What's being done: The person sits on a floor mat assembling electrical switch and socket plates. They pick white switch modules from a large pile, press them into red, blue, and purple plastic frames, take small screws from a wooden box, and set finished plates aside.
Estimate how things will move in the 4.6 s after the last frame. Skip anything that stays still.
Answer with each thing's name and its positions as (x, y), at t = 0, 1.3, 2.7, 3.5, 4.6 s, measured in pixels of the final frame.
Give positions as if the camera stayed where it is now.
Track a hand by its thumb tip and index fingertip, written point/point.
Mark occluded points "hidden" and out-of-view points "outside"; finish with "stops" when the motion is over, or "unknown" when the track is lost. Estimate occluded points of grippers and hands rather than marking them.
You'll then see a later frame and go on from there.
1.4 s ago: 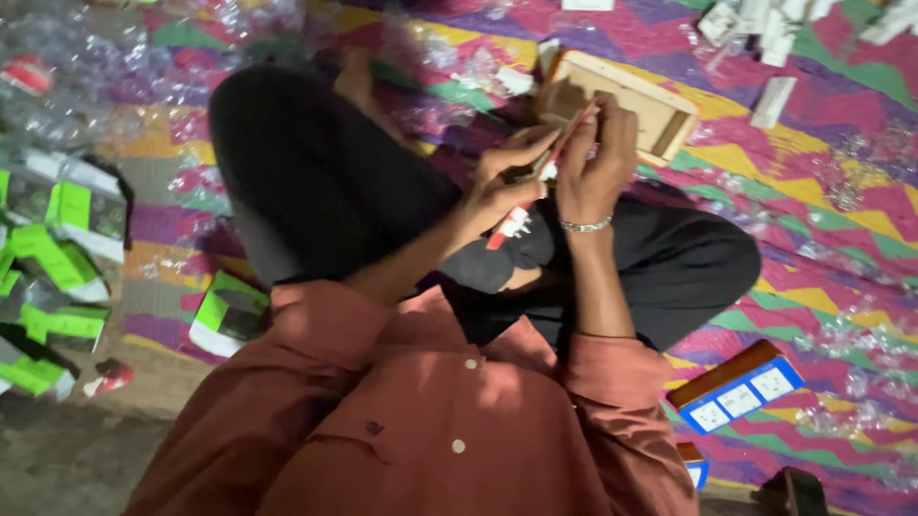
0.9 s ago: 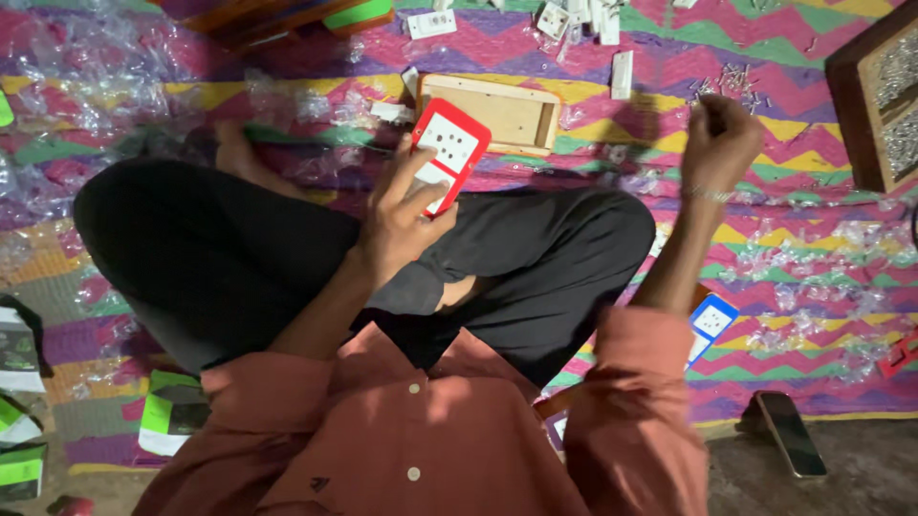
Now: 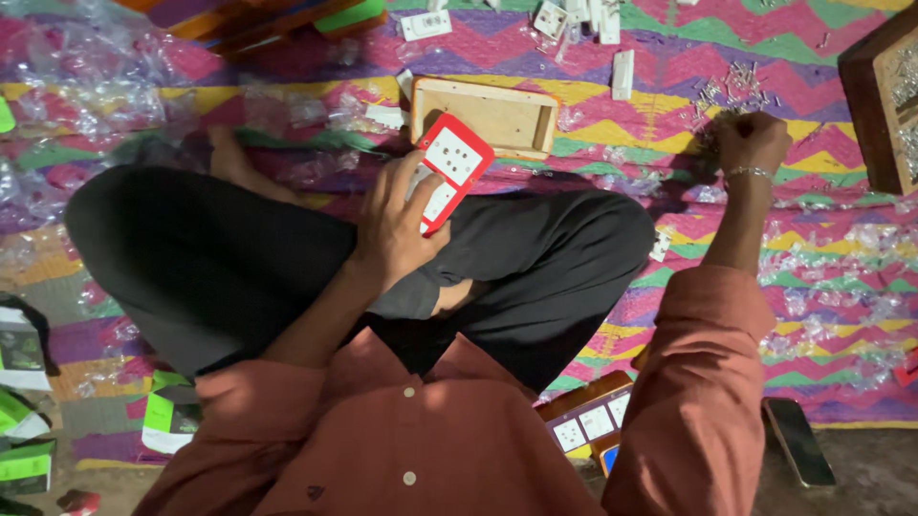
red switch plate with white sockets: (446, 172) (462, 150) (470, 144) (461, 142) (452, 138)
left hand: (443, 222)/(441, 177) (461, 203)/(456, 176) (465, 192)/(463, 166) (461, 191)/(454, 168) (458, 188)/(449, 162)
right hand: (723, 117)/(736, 112) (550, 186)/(558, 181) (474, 161)/(491, 119) (465, 156)/(483, 116) (460, 158)/(478, 121)

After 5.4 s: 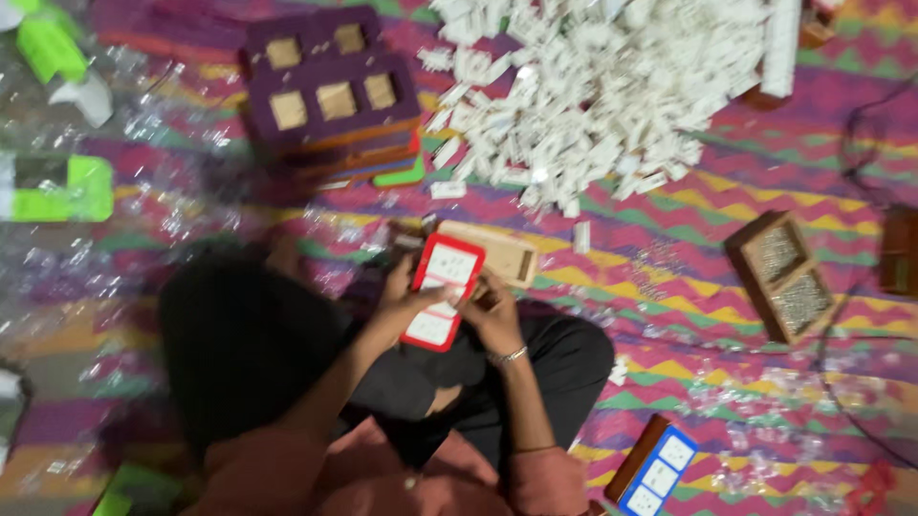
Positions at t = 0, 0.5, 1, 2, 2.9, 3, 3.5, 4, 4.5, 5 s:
red switch plate with white sockets: (442, 292) (448, 287) (450, 288) (449, 286) (462, 264) (456, 264) (425, 263) (423, 264) (451, 270) (465, 279)
left hand: (450, 292)/(436, 254) (449, 287)/(450, 274) (455, 296)/(453, 274) (452, 286)/(451, 259) (459, 306)/(468, 270) (452, 312)/(465, 276) (426, 309)/(433, 272) (419, 310)/(427, 272) (423, 296)/(438, 258) (447, 304)/(461, 265)
right hand: (456, 297)/(466, 268) (461, 296)/(463, 273) (472, 301)/(469, 279) (466, 290)/(463, 280) (480, 285)/(475, 271) (498, 284)/(495, 272) (660, 289)/(663, 284) (643, 263)/(650, 263) (654, 256)/(653, 259) (478, 273)/(484, 273)

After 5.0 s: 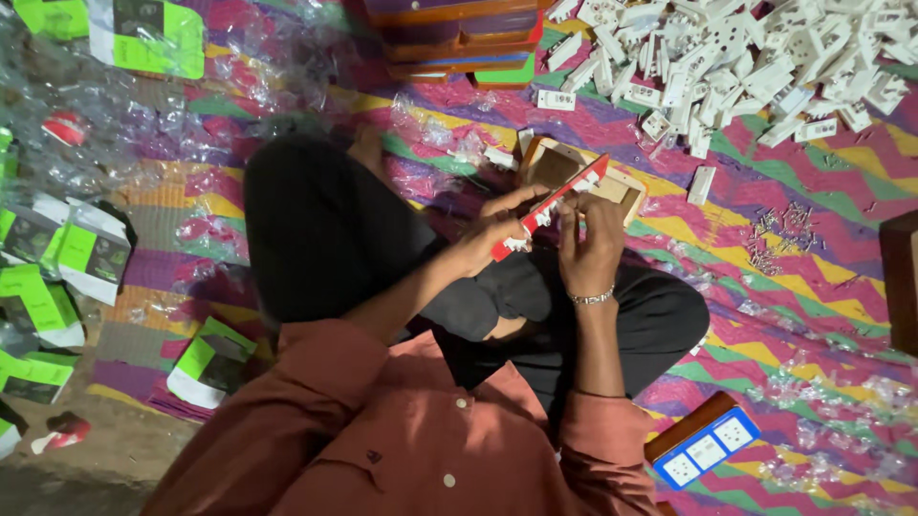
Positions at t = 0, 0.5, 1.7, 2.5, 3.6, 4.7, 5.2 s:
red switch plate with white sockets: (549, 208) (550, 207) (541, 208) (542, 211) (536, 208) (540, 192) (542, 206)
right hand: (567, 205)/(573, 206) (563, 206)/(567, 205) (555, 197)/(562, 193) (558, 196)/(564, 197) (550, 197)/(555, 192) (574, 201)/(574, 195) (556, 198)/(560, 192)

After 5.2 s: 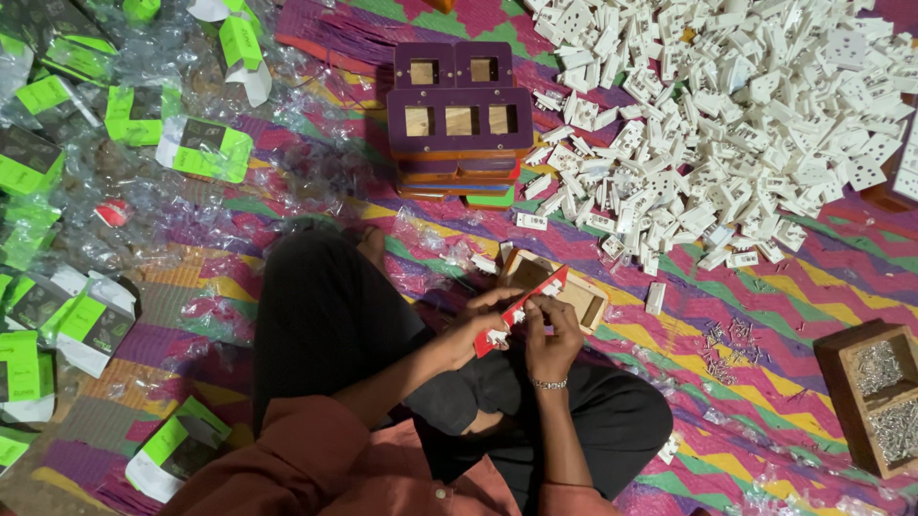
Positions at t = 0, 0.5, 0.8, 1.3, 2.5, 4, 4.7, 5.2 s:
red switch plate with white sockets: (521, 310) (519, 310) (521, 309) (521, 310) (521, 308) (513, 297) (527, 289) (528, 294)
right hand: (533, 303)/(536, 298) (531, 306)/(536, 296) (531, 308)/(538, 301) (535, 310)/(539, 307) (534, 310)/(536, 303) (599, 307)/(589, 310) (593, 327)/(599, 305) (590, 339)/(594, 323)

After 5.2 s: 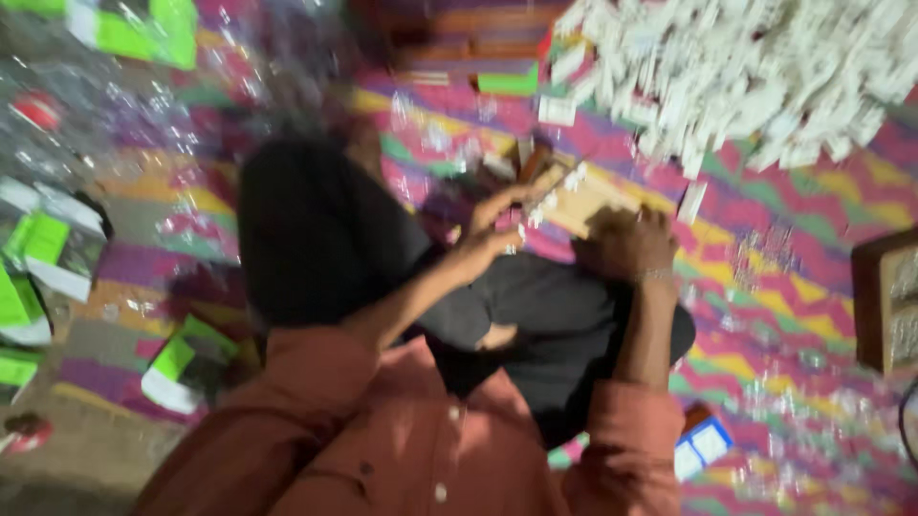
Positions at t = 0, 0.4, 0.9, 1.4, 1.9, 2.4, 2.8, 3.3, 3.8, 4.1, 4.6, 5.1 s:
red switch plate with white sockets: (545, 198) (541, 198) (530, 198) (533, 214) (537, 217) (538, 216) (543, 213) stops
left hand: (519, 237)/(536, 190) (517, 234)/(537, 190) (506, 222)/(529, 182) (504, 229)/(530, 195) (510, 234)/(534, 199) (514, 234)/(536, 198) (518, 237)/(542, 197) (523, 239)/(543, 198) (523, 240)/(543, 198) (523, 244)/(544, 199) stops
right hand: (605, 240)/(611, 223) (599, 227)/(603, 216) (603, 232)/(613, 225) (563, 211)/(566, 206) (553, 207)/(557, 203) (552, 211)/(557, 202) (553, 210)/(561, 204) (556, 212)/(562, 209) (554, 210)/(561, 204) (557, 212)/(563, 206) stops

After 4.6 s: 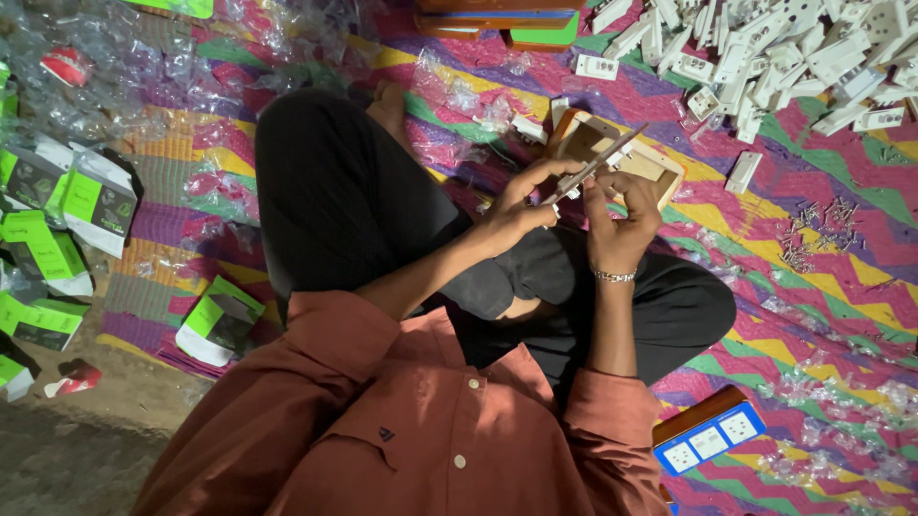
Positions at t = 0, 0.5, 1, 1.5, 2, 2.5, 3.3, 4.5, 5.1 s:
right hand: (591, 182)/(600, 185) (591, 179)/(599, 180) (587, 175)/(594, 172) (590, 177)/(595, 167) (588, 182)/(594, 173) (587, 181)/(594, 175) (590, 187)/(596, 187) (610, 179)/(614, 168) (614, 179)/(616, 173)

